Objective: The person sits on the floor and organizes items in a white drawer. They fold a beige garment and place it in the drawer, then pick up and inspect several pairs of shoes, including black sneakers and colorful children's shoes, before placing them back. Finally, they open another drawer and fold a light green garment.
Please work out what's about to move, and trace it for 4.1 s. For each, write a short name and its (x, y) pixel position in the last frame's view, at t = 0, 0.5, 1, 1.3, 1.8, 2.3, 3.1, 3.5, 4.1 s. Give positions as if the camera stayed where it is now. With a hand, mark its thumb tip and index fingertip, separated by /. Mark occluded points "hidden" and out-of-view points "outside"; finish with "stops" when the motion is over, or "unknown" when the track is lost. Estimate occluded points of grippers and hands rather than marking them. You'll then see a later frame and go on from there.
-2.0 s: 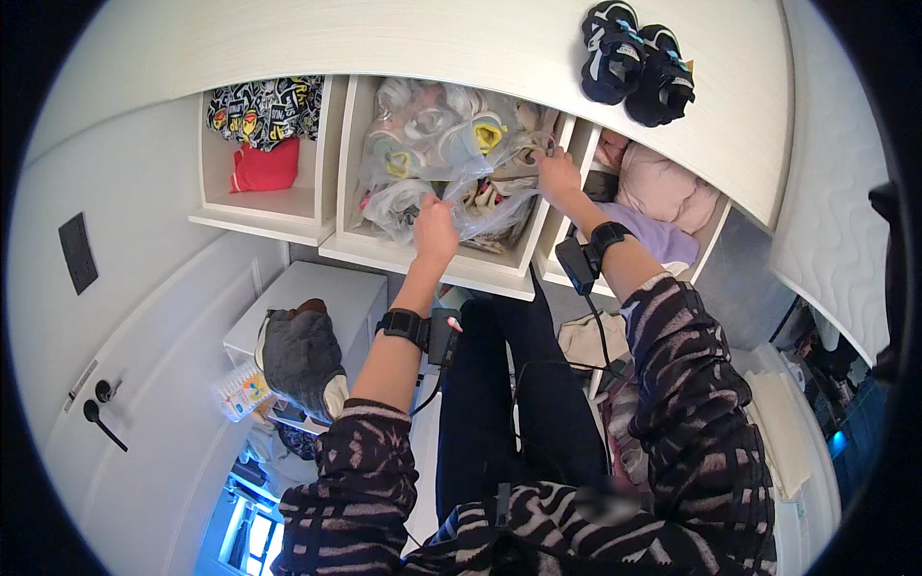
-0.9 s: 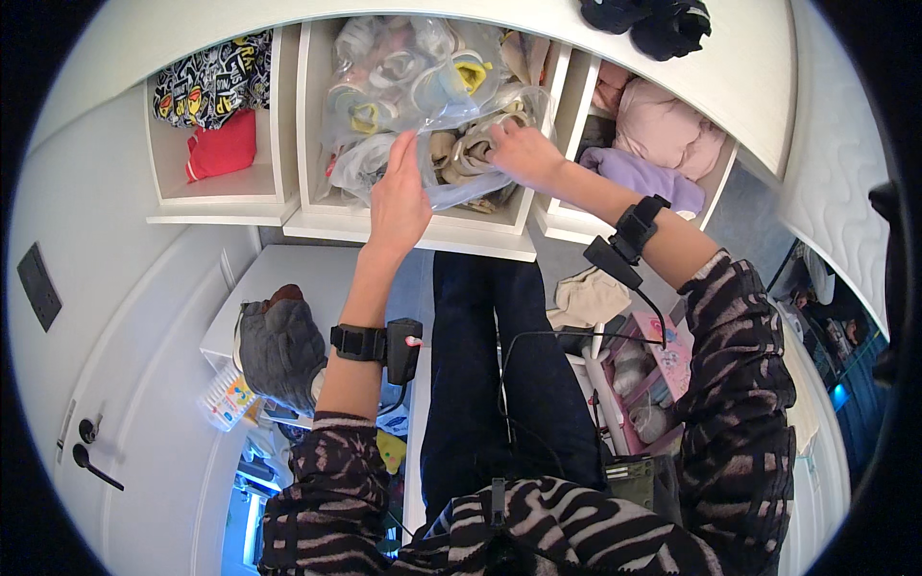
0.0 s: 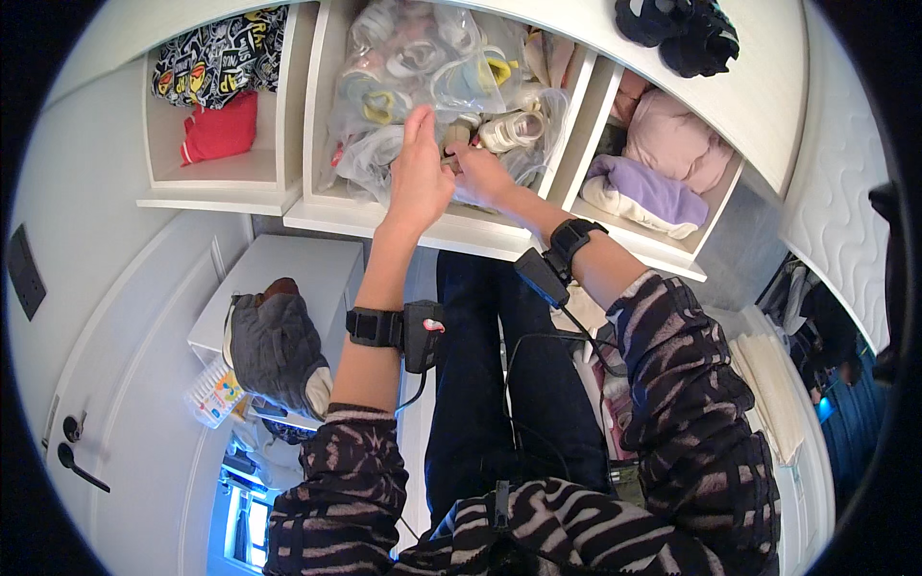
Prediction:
black sneaker with white stripes: (648, 17) (648, 17) (648, 17) (648, 17) (648, 17) (648, 17) (648, 17) (648, 17) (599, 85)
black sneaker with white stripes: (702, 40) (702, 40) (702, 40) (702, 40) (702, 40) (702, 40) (702, 40) (702, 40) (653, 101)
clear plastic bag: (507, 151) (494, 155) (497, 153) (485, 145) (500, 119) (510, 121) (518, 96) (523, 79) (515, 87)
beige children's shoes: (461, 141) (479, 173) (451, 146) (452, 145) (455, 142) stops
left hand: (443, 167)/(432, 114) (445, 193)/(447, 151) (462, 190)/(467, 143) (453, 183)/(458, 133) (494, 106)/(481, 94) (503, 176)/(511, 141) (500, 126)/(493, 96) (502, 145)/(512, 102) (421, 151)/(441, 176)
right hand: (452, 176)/(448, 161) (477, 204)/(493, 175) (455, 183)/(455, 169) (462, 170)/(459, 159) (518, 175)/(511, 143) (530, 131)/(526, 129) (515, 76)/(528, 79) (651, 45)/(668, 26) (603, 167)/(626, 160)

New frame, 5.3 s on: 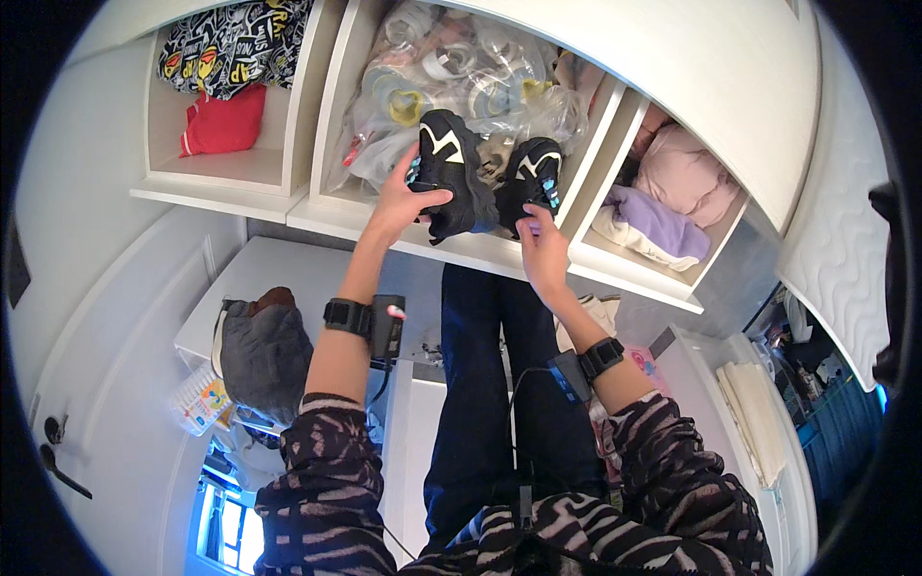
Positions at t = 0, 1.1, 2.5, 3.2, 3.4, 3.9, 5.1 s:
black sneaker with white stripes: (451, 173) (401, 202) (609, 255) (452, 142) (520, 221) (689, 167) (669, 161)
black sneaker with white stripes: (532, 183) outside stops
left hand: (450, 199)/(420, 148) (280, 336)/(453, 117) (578, 367)/(570, 226) (316, 274)/(470, 116) (370, 288)/(483, 150) (639, 322)/(577, 146) (666, 345)/(617, 207)
right hand: (521, 224)/(529, 207) (611, 492)/(718, 408) (571, 445)/(578, 355) (734, 526)/(794, 306) (771, 470)/(627, 217) (608, 283)/(624, 223) (632, 247)/(620, 207)

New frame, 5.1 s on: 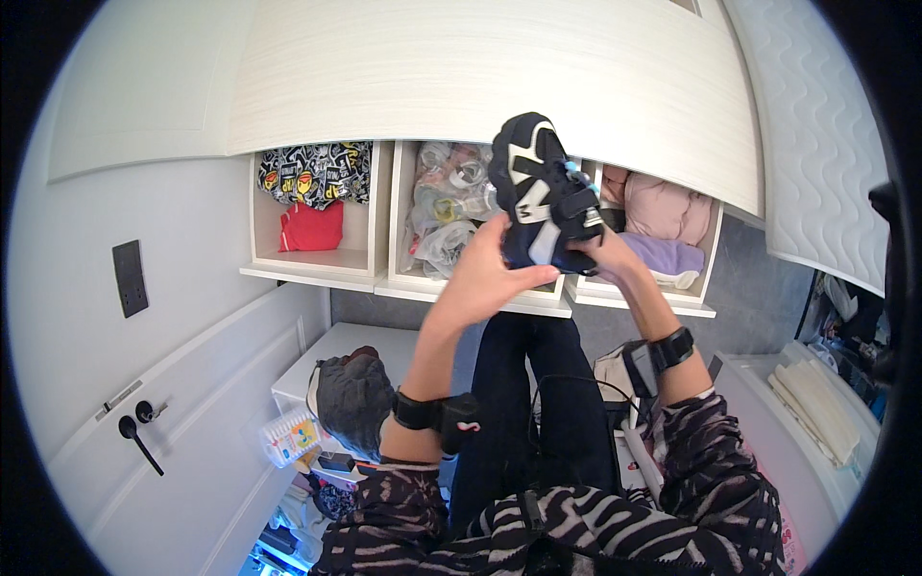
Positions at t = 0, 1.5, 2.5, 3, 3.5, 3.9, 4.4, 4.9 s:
black sneaker with white stripes: (542, 194) (486, 233) (516, 228) (513, 238) (510, 241) (505, 251) (504, 277) (512, 274)
left hand: (554, 267)/(525, 223) (407, 205)/(441, 183) (490, 241)/(481, 199) (481, 227)/(479, 208) (444, 216)/(478, 231) (440, 218)/(476, 227) (441, 234)/(480, 249) (462, 275)/(478, 284)
right hand: (558, 246)/(553, 230) (539, 227)/(525, 204) (577, 230)/(559, 189) (566, 231)/(550, 198) (564, 212)/(556, 248) (562, 217)/(551, 252) (548, 254)/(543, 285) (529, 291)/(528, 289)

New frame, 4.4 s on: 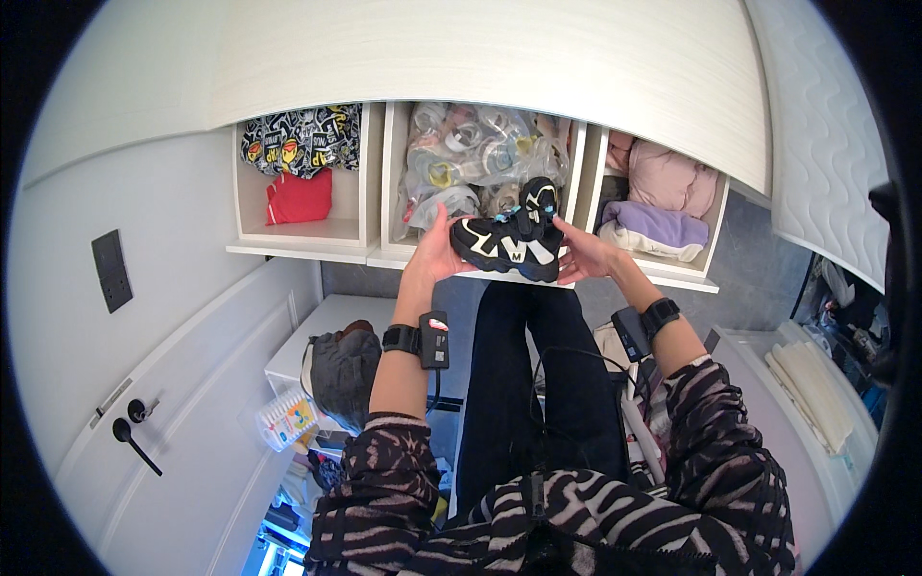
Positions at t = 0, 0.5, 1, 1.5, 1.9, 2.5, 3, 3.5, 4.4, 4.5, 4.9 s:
black sneaker with white stripes: (506, 246) (512, 242) (492, 213) (486, 201) (487, 197) (498, 133) (498, 133) hidden hidden hidden hidden
black sneaker with white stripes: (539, 202) (539, 202) (533, 205) (529, 198) (527, 202) (546, 137) (546, 137) hidden hidden hidden hidden
white drawer of shoes: (480, 199) (480, 199) (480, 199) (480, 199) (480, 199) (480, 199) (488, 132) (520, 119) (489, 114) stops
left hand: (438, 201)/(479, 216) (460, 243)/(476, 252) (499, 241)/(479, 225) (510, 227)/(466, 184) (504, 222)/(465, 180) (492, 211)/(492, 217) (465, 118)/(477, 150) (459, 83)/(472, 105) (746, 258)/(737, 258) (751, 255)/(742, 255) (753, 238)/(744, 239)
right hand: (553, 222)/(546, 254) (531, 260)/(529, 258) (552, 246)/(563, 235) (535, 240)/(554, 193) (538, 226)/(551, 193) (552, 220)/(556, 217) (567, 274)/(569, 269) (592, 331)/(594, 326) (711, 363)/(708, 360) (710, 362)/(707, 359) (748, 331)/(743, 327)

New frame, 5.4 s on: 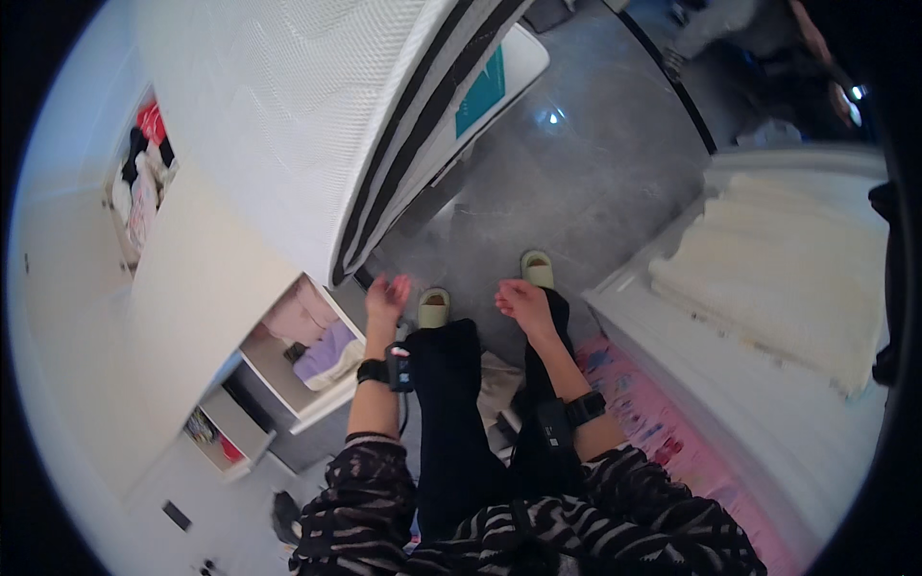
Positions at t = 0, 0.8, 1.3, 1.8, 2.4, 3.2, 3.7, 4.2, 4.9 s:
left hand: (379, 277)/(389, 280) (412, 410)/(422, 412) (383, 434)/(393, 430) (405, 403)/(418, 397) (421, 457)/(435, 444) (383, 503)/(390, 487) (401, 498)/(408, 484) (402, 433)/(408, 419) (393, 236)/(410, 225)
right hand: (502, 284)/(496, 284) (537, 291)/(535, 294) (450, 368)/(453, 365) (454, 356)/(457, 356) (447, 382)/(451, 377) unknown

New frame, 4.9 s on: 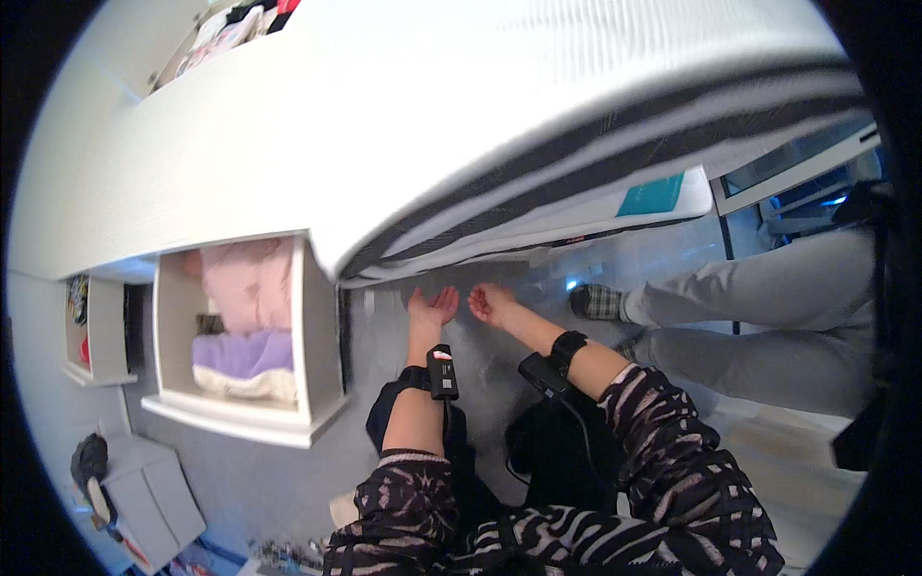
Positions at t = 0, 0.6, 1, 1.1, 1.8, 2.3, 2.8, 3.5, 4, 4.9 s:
wide white drawer of folded clothes: hidden (445, 242) (449, 239) (450, 243) (490, 346) (460, 330) (461, 354) (445, 346) stops
left hand: (412, 289)/(436, 291) (395, 254)/(425, 253) (406, 267)/(435, 254) (411, 273)/(439, 260) (506, 357)/(505, 365) (438, 332)/(413, 345) (450, 419)/(423, 417) (338, 331)/(330, 309) (325, 341)/(318, 324) (330, 246)/(321, 163)
right hand: (481, 283)/(477, 287) (473, 267)/(466, 271) (453, 309)/(447, 313) (454, 310)/(446, 313) (552, 362)/(538, 338) (532, 356)/(540, 334) (543, 423)/(551, 410) (516, 498)/(504, 555) (507, 489)/(482, 524) (527, 242)/(529, 209)

